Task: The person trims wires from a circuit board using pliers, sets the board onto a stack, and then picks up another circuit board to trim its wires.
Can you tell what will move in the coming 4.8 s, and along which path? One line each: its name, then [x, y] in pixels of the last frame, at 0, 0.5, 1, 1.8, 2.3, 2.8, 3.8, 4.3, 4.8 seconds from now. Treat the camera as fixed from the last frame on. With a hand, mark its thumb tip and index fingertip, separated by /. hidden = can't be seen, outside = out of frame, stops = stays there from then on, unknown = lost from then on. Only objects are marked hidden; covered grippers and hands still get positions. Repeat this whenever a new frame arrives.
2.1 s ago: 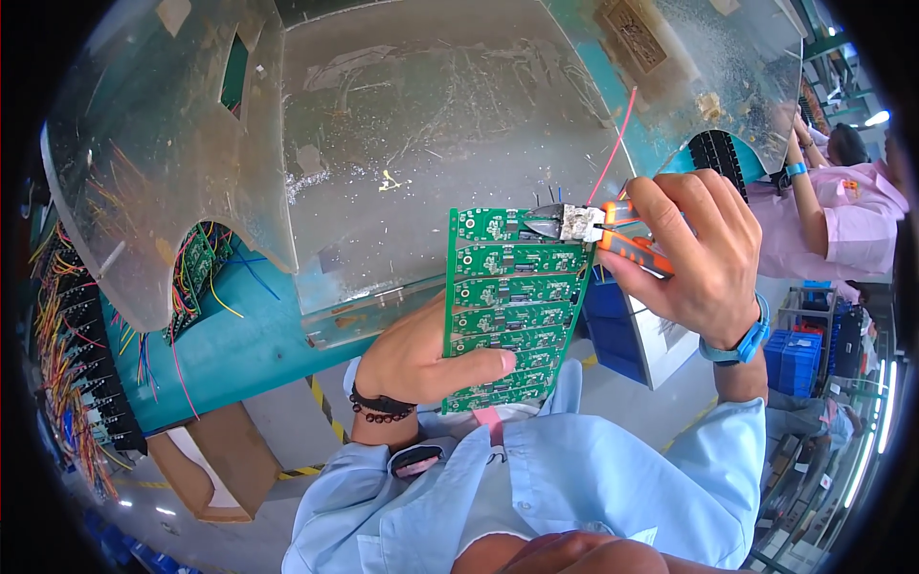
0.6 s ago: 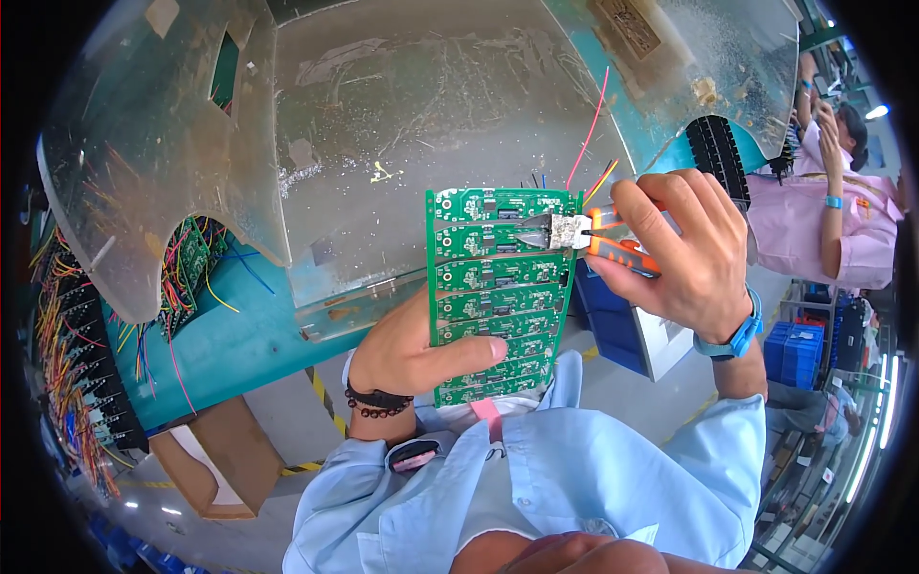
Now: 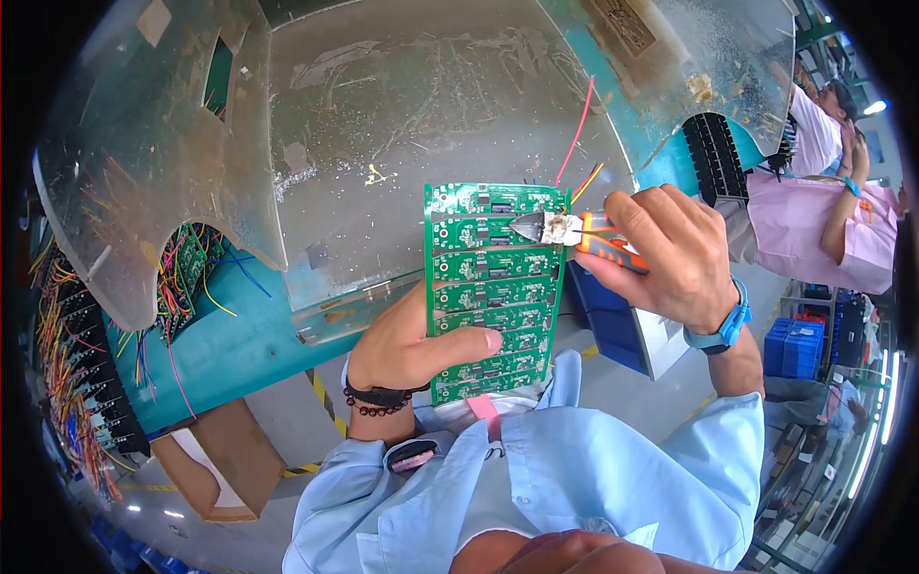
orange-handled cutting pliers: [577, 232] [612, 200] [569, 224] [606, 230] [572, 242] [567, 242] [592, 239] [576, 263] [560, 265]
left hand: [494, 341]/[522, 285] [475, 342]/[506, 260] [505, 348]/[540, 279] [490, 331]/[513, 255] [491, 340]/[517, 264] [485, 335]/[508, 263] [489, 330]/[513, 255] [491, 330]/[512, 254] [484, 324]/[504, 245]
right hand: [596, 256]/[616, 210] [617, 232]/[635, 177] [595, 247]/[607, 182] [611, 256]/[631, 194] [593, 264]/[605, 200] [590, 267]/[603, 216] [593, 266]/[613, 203] [587, 283]/[602, 220] [581, 284]/[591, 231]

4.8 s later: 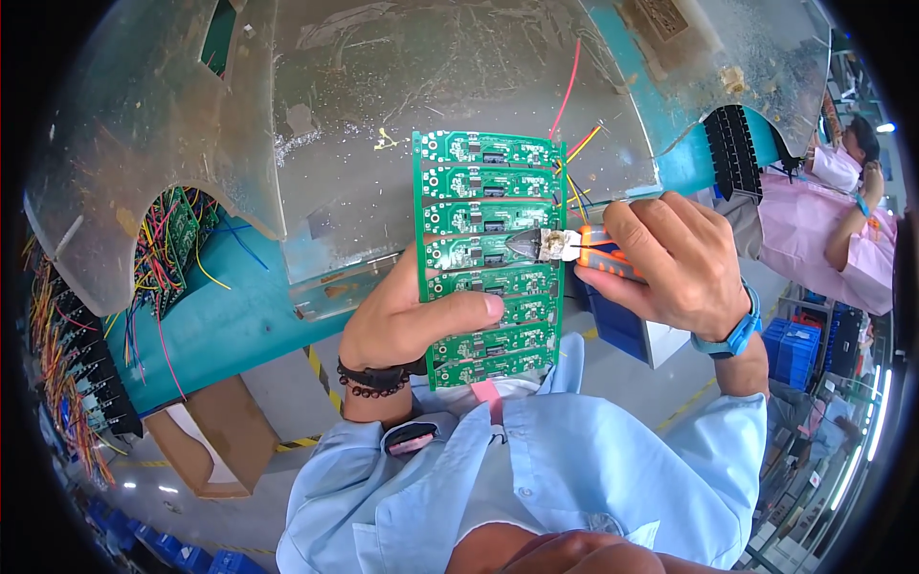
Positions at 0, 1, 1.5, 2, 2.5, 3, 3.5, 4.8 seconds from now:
orange-handled cutting pliers: [576, 247] [563, 247] [612, 228] [625, 237] [582, 260] [574, 262] [569, 263] [600, 249]
left hand: [497, 306]/[520, 222] [500, 309]/[526, 228] [489, 301]/[514, 218] [476, 289]/[504, 202] [490, 299]/[514, 211] unknown
right hand: [595, 268]/[611, 214] [587, 268]/[600, 203] [606, 266]/[631, 179] [619, 285]/[646, 195] [596, 287]/[613, 200] [587, 287]/[605, 220] [580, 285]/[599, 219] [600, 282]/[626, 213]

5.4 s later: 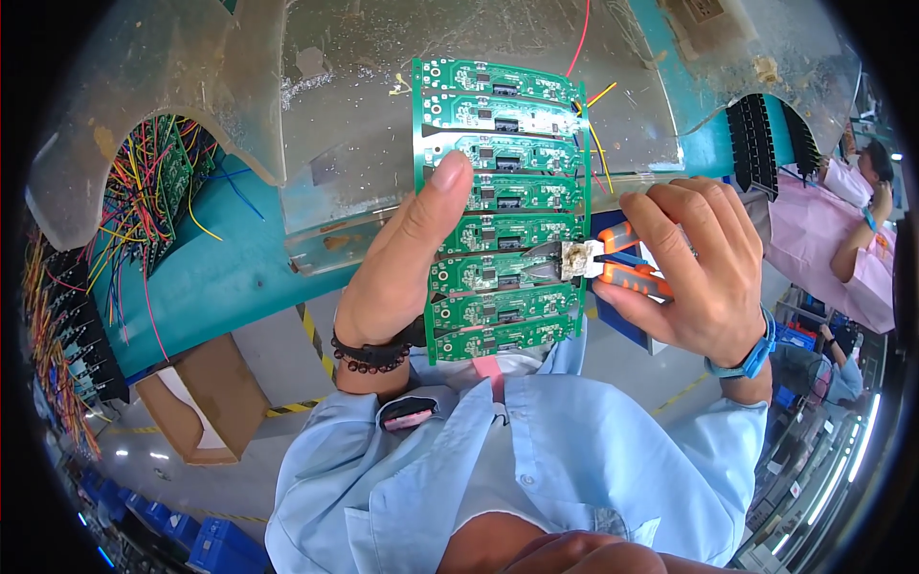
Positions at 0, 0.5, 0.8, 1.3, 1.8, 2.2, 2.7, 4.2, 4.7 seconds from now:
left hand: [435, 149]/[539, 136] [442, 152]/[541, 139] [453, 148]/[556, 148] [455, 148]/[550, 149] [459, 146]/[554, 150] [463, 145]/[553, 148] [455, 140]/[541, 145] [456, 137]/[550, 141] [464, 138]/[558, 148]
right hand: [604, 289]/[634, 199] [597, 288]/[622, 199] [599, 288]/[624, 202] [599, 290]/[625, 202] [598, 280]/[621, 214] [603, 283]/[630, 219] [601, 283]/[629, 217] [596, 281]/[628, 203] [599, 280]/[627, 208]

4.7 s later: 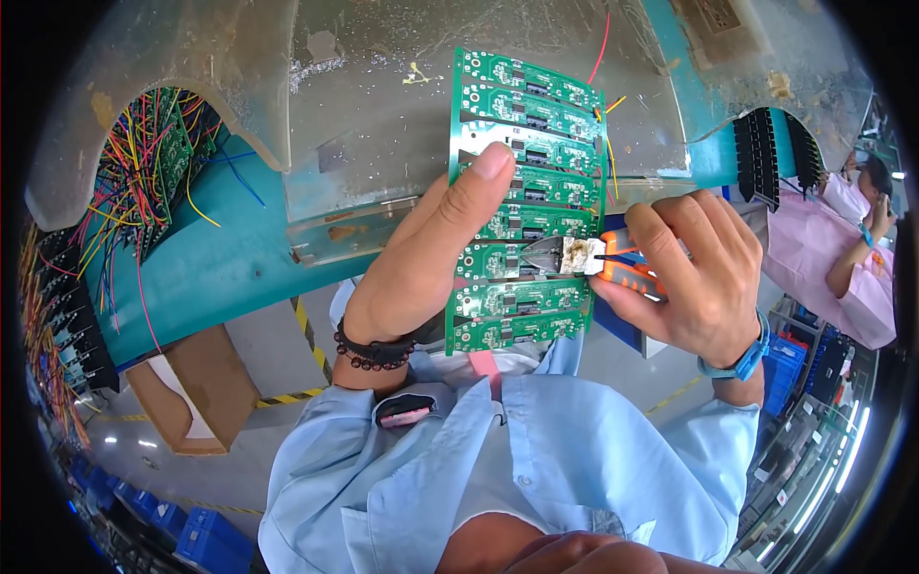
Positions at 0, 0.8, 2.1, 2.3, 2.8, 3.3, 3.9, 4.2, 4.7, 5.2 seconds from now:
green circuit board panel with wires: [528, 205] [519, 200] [514, 197] [515, 197] [517, 196] [515, 194] [512, 192] stops
orange-handled cutting pliers: [599, 257] [640, 261] [603, 280] [601, 280] [597, 275] [590, 275] [632, 287] [610, 299] [605, 300] [615, 291]
left hand: [482, 135]/[572, 151] [465, 137]/[537, 132] [466, 135]/[533, 129] [465, 125]/[545, 135] [470, 129]/[548, 135] unknown
right hand: [603, 284]/[635, 215] [631, 286]/[672, 212] [606, 300]/[640, 240] [606, 306]/[640, 246] [598, 300]/[634, 226] [598, 296]/[628, 234] [622, 307]/[663, 236] [610, 320]/[645, 251] [606, 316]/[643, 260] [608, 311]/[647, 244]

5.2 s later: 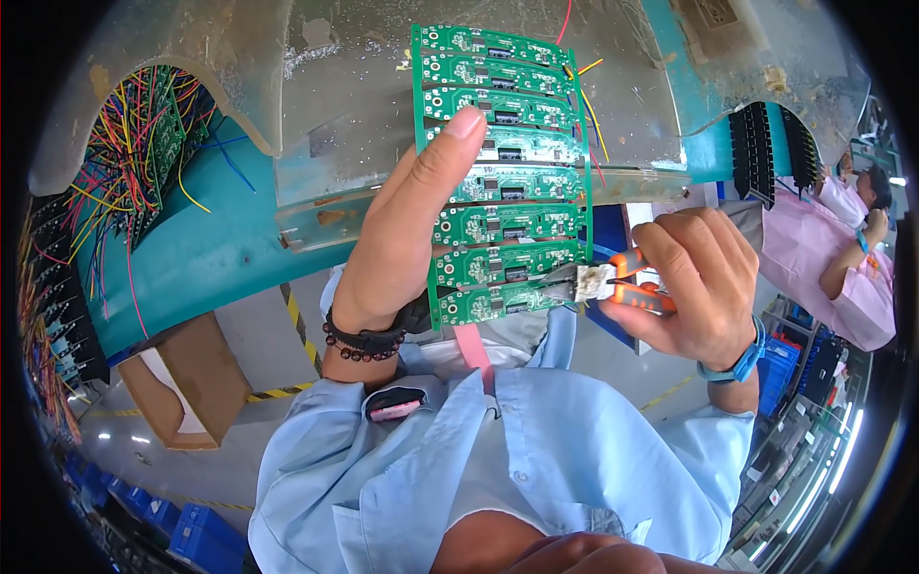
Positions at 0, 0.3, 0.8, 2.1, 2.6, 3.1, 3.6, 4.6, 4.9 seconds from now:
orange-handled cutting pliers: [610, 283] [593, 285] [593, 286] [629, 276] [602, 297] [601, 303] [604, 301] [602, 279] [619, 263]
left hand: [447, 108]/[515, 112] [454, 101]/[529, 111] stops
right hand: [602, 303]/[643, 235] [593, 307]/[631, 235] [593, 309]/[627, 240] [606, 304]/[651, 237] [600, 316]/[633, 254] [597, 317]/[636, 260] [601, 319]/[641, 261] [601, 294]/[639, 240] [604, 288]/[647, 223]

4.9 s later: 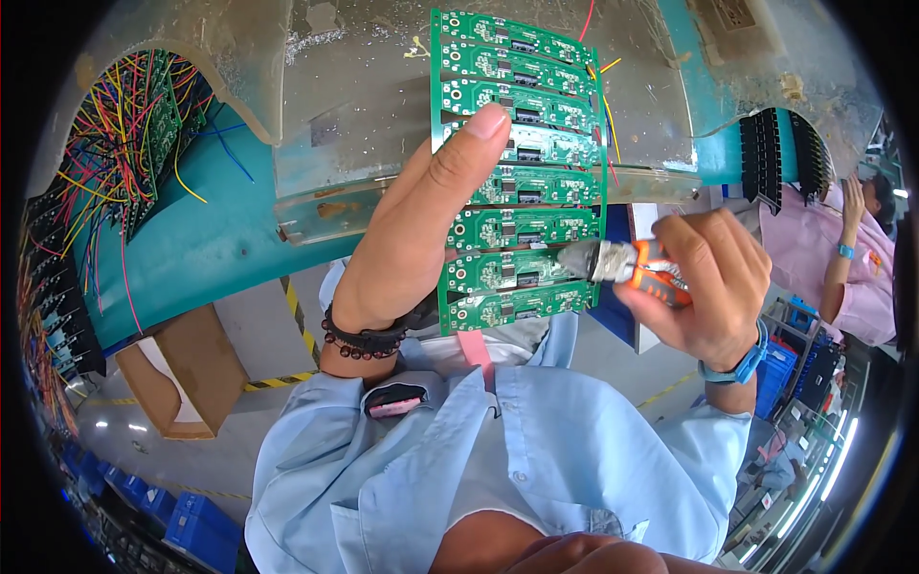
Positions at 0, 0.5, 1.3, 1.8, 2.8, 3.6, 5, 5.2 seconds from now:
green circuit board panel with wires: [520, 168] [523, 175] [530, 179] [530, 179] [535, 184] [548, 192] [552, 184] [552, 184]
orange-handled cutting pliers: [629, 265] [615, 252] [630, 233] [621, 229] [634, 225] stops
left hand: [477, 97]/[558, 114] [482, 106]/[553, 121] [497, 105]/[579, 131] [502, 113]/[581, 139] [504, 115]/[581, 129] [520, 140]/[589, 156] [522, 156]/[562, 192] [531, 150]/[574, 194]
right hand: [613, 290]/[658, 226] [612, 278]/[650, 215] [619, 258]/[661, 201] [613, 260]/[652, 209] [618, 249]/[663, 196] [626, 241]/[673, 186] stops

